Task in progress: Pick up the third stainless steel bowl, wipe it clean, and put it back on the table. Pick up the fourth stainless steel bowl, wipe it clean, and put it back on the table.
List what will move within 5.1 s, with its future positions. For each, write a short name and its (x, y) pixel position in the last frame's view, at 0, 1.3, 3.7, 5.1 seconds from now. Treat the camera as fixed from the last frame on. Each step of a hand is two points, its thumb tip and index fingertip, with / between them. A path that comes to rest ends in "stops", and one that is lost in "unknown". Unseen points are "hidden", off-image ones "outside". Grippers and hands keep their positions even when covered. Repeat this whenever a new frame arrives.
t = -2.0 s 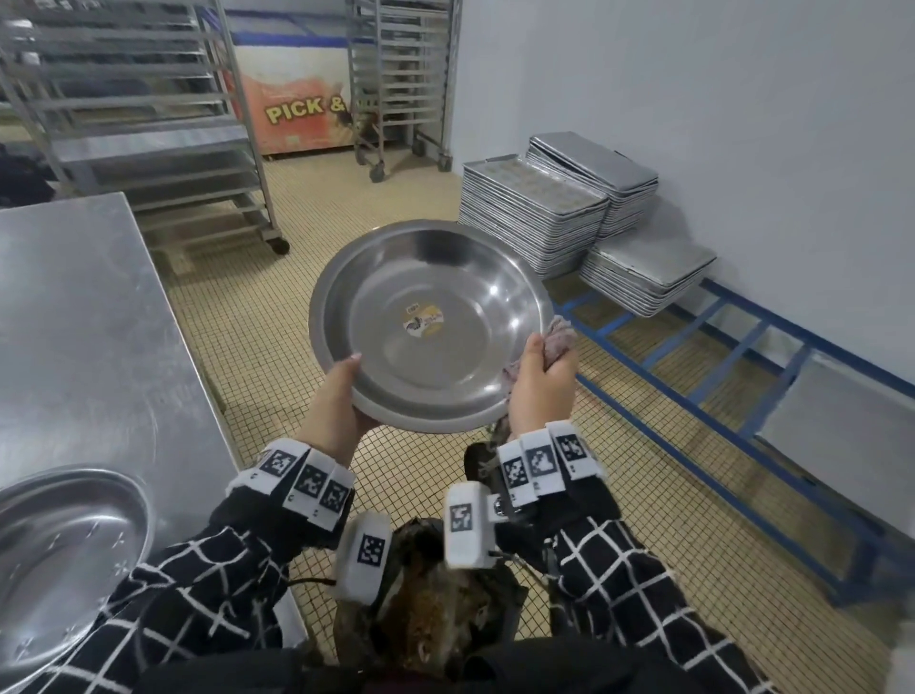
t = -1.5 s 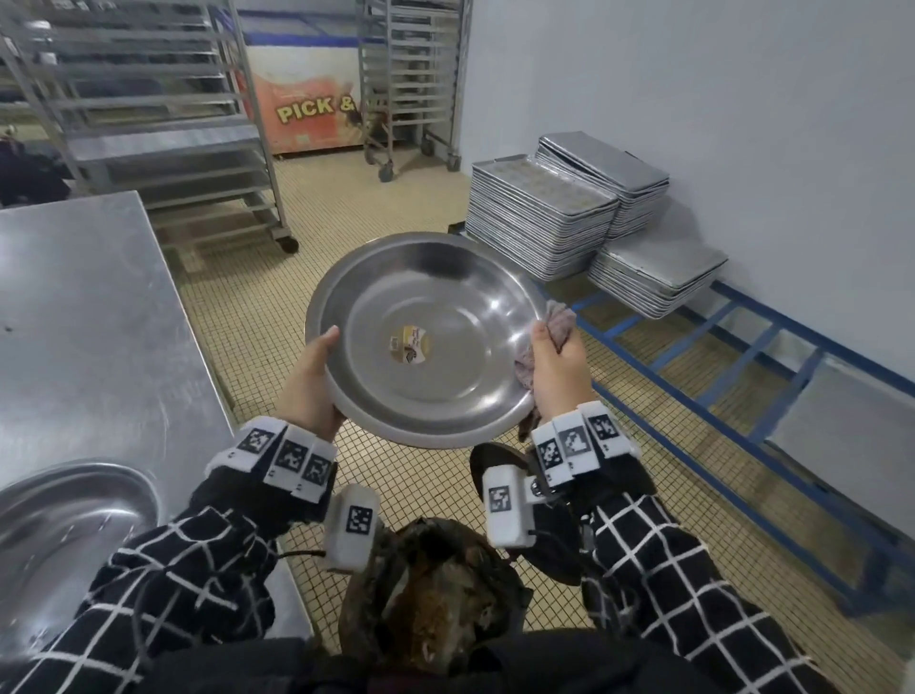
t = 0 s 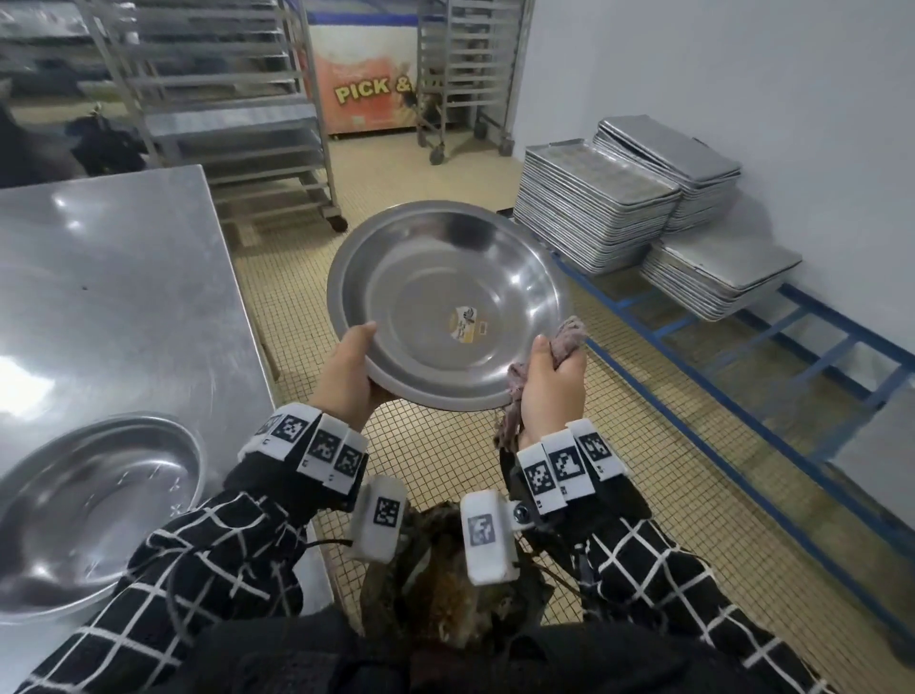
stainless steel bowl with sticker: (449, 305) (41, 358) (64, 360) (64, 360)
grayish-purple cleaning cloth: (555, 351) (134, 321) outside outside
left hand: (382, 326)/(404, 331) outside outside outside
right hand: (539, 332)/(543, 329) (113, 314)/(135, 315) outside outside

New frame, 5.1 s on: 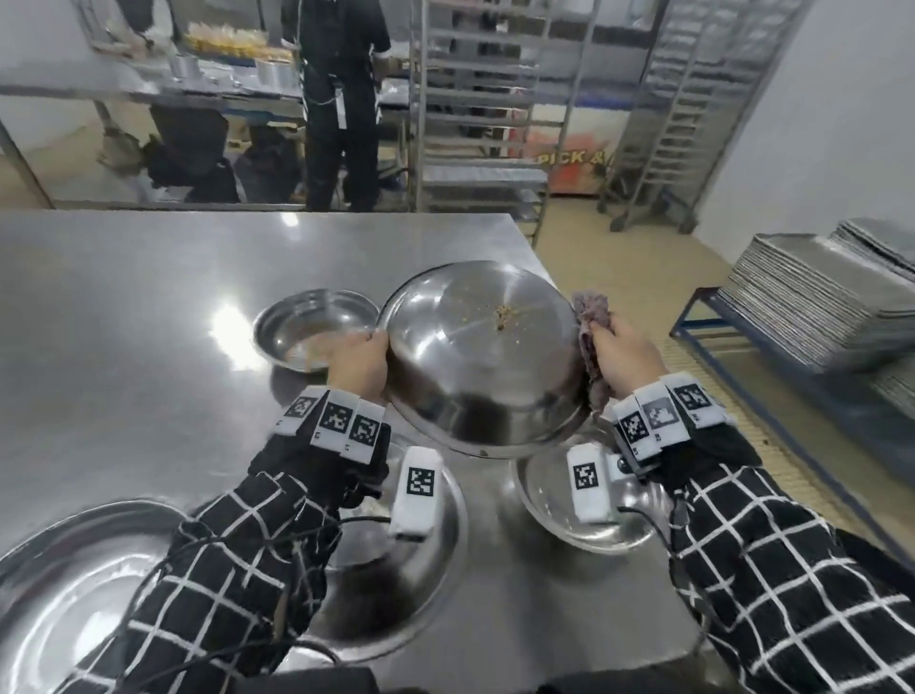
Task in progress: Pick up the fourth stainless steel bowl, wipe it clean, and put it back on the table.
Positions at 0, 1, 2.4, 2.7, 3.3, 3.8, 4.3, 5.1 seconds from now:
stainless steel bowl with sticker: (485, 358) (902, 487) (867, 442) (864, 433) outside outside outside outside
grayish-purple cleaning cloth: (590, 326) outside (879, 421) (859, 453) outside outside outside outside
left hand: (387, 329)/(391, 342) (781, 419)/(788, 428) (785, 395)/(788, 411) (770, 391)/(794, 409) (875, 389)/(894, 406) (850, 375)/(871, 391) (895, 383)/outside (910, 385)/outside
right hand: (594, 320)/(586, 322) outside (888, 421)/(865, 391) (883, 483)/(853, 452) outside outside outside outside

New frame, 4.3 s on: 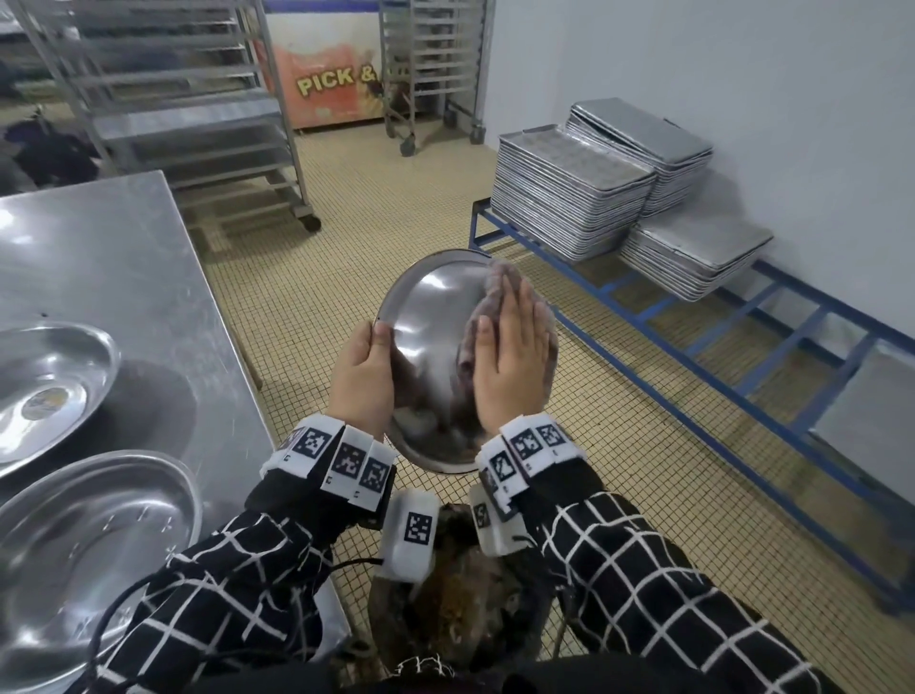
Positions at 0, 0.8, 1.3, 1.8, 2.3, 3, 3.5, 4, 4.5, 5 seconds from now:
stainless steel bowl with sticker: (457, 361) (463, 369) (442, 365) (462, 394) (469, 389) (457, 396) (467, 405) (482, 414) (477, 449) (479, 423)
grayish-purple cleaning cloth: (495, 315) (501, 314) (524, 378) (494, 320) (479, 325) (506, 345) (534, 331) (527, 343) (521, 356) (528, 360)
left hand: (381, 322)/(404, 337) (387, 322)/(410, 343) (374, 320)/(391, 346) (408, 324)/(420, 356) (417, 326)/(431, 356) (411, 336)/(420, 371) (414, 340)/(426, 377) (419, 370)/(425, 380) (463, 373)/(450, 408) (442, 342)/(449, 374)
right hand: (491, 323)/(518, 283) (492, 326)/(512, 283) (523, 386)/(527, 357) (484, 330)/(491, 312) (444, 366)/(442, 330) (485, 370)/(485, 335) (537, 338)/(538, 317) (573, 365)/(561, 373) (532, 359)/(523, 348) (533, 368)/(534, 342)

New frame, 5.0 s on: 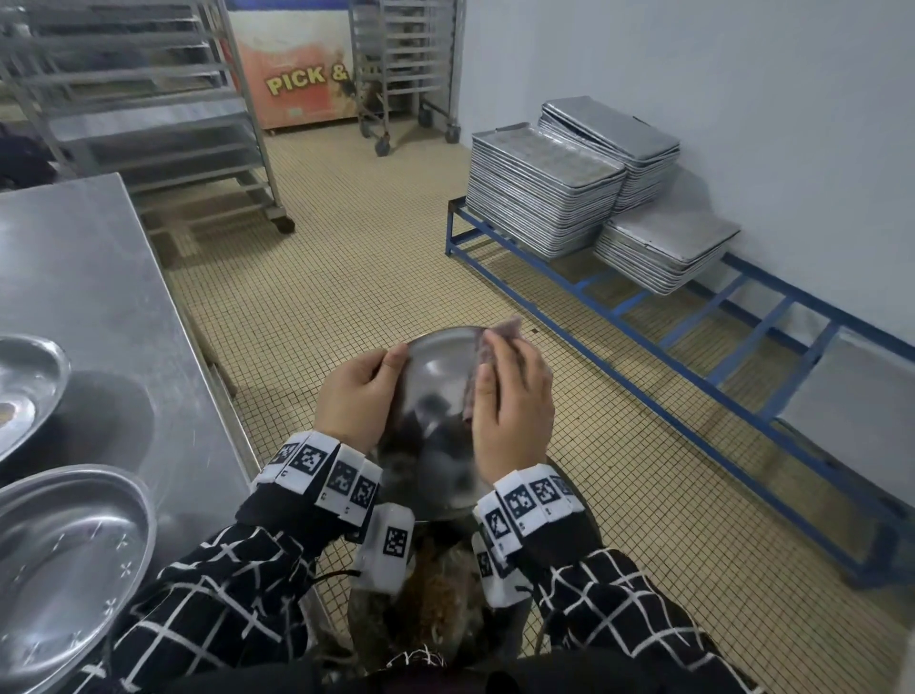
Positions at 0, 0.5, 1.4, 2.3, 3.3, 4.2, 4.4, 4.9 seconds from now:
stainless steel bowl with sticker: (440, 422) (435, 408) (444, 407) (453, 429) (435, 396) (430, 388) stops
grayish-purple cleaning cloth: (489, 358) (456, 350) (474, 316) (520, 357) (504, 382) (490, 359) (452, 333) (526, 372)
left hand: (401, 342)/(410, 374) (390, 339)/(397, 379) (388, 333)/(407, 365) (418, 382)/(412, 360) (367, 323)/(382, 359) (360, 313)/(378, 355) (373, 316)/(394, 353) (353, 318)/(375, 360)
right hand: (493, 365)/(495, 340) (426, 399)/(429, 354) (438, 358)/(454, 316) (516, 351)/(511, 358) (510, 378)/(521, 352) (478, 375)/(501, 329) (420, 381)/(422, 328) (539, 360)/(539, 342)

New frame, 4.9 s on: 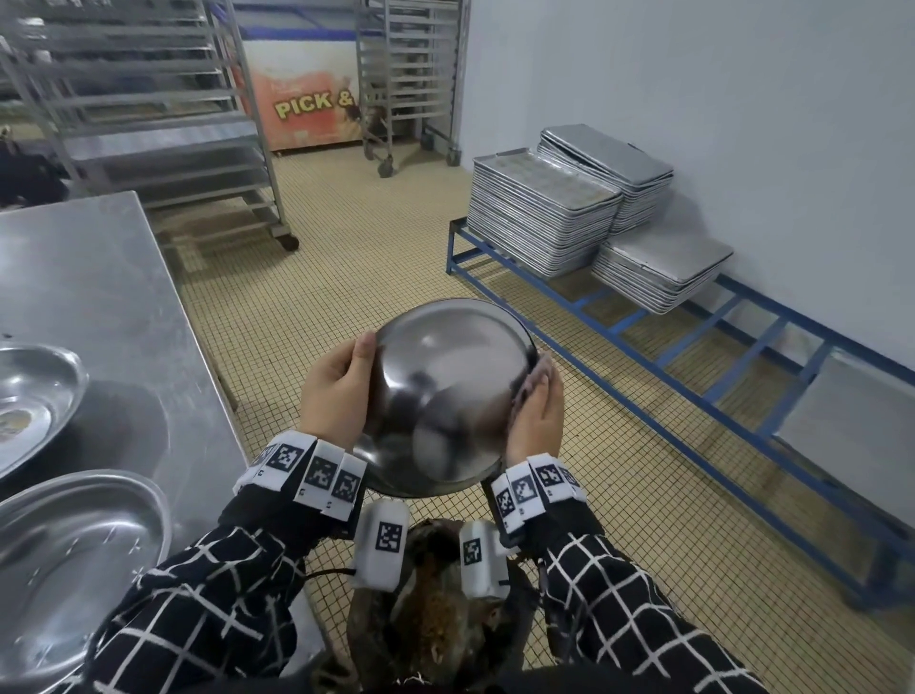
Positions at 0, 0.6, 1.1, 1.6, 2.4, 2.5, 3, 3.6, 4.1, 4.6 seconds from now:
stainless steel bowl with sticker: (442, 396) (448, 434) (435, 431) (443, 402) (444, 407) (446, 408) (462, 456) (461, 419) (464, 396) (457, 336)
grayish-purple cleaning cloth: (530, 384) (511, 365) (466, 358) (509, 388) (524, 404) (535, 408) (506, 385) (537, 395) (504, 408) (503, 409)
left hand: (369, 329)/(388, 369) (401, 370)/(407, 360) (401, 353)/(403, 390) (373, 333)/(392, 367) (368, 344)/(387, 370) (363, 346)/(382, 369) (437, 394)/(440, 396) (408, 355)/(427, 373) (416, 351)/(425, 393) (400, 375)/(353, 317)
right hand: (543, 371)/(543, 355) (512, 356)/(505, 359) (464, 373)/(465, 353) (516, 386)/(528, 355) (541, 392)/(536, 375) (544, 394)/(536, 382) (507, 378)/(504, 385) (552, 380)/(550, 365) (532, 339)/(521, 357) (514, 403)/(519, 383)

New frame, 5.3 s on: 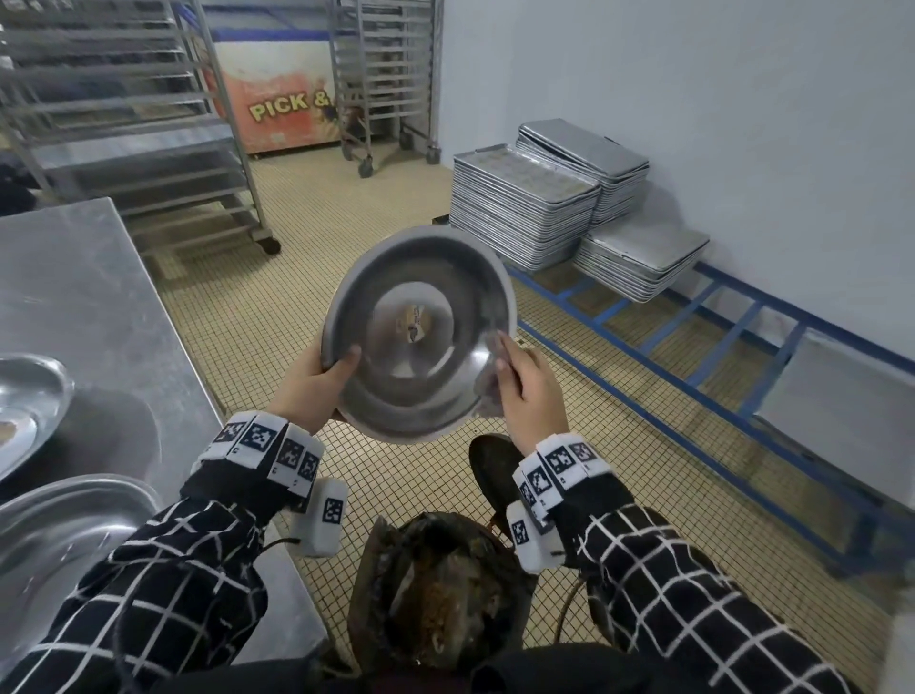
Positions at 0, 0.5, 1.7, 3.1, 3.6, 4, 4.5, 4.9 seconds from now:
stainless steel bowl with sticker: (420, 333) (455, 365) (438, 303) (445, 308) (440, 289) (385, 265) (422, 286) (423, 302)
grayish-purple cleaning cloth: (490, 396) (418, 371) (463, 399) (542, 326) (542, 345) (493, 356) (379, 375) (433, 363)
left hand: (363, 343)/(366, 333) (390, 348)/(398, 348) (388, 337)/(381, 318) (375, 313)/(394, 322) (407, 347)/(378, 306) (364, 338)/(365, 331) (357, 308)/(372, 319) (364, 309)/(375, 311)
right hand: (497, 358)/(494, 331) (432, 394)/(414, 376) (462, 365)/(462, 357) (521, 336)/(547, 316) (521, 339)/(529, 341) (486, 356)/(484, 362) (384, 404)/(384, 359) (428, 375)/(432, 338)

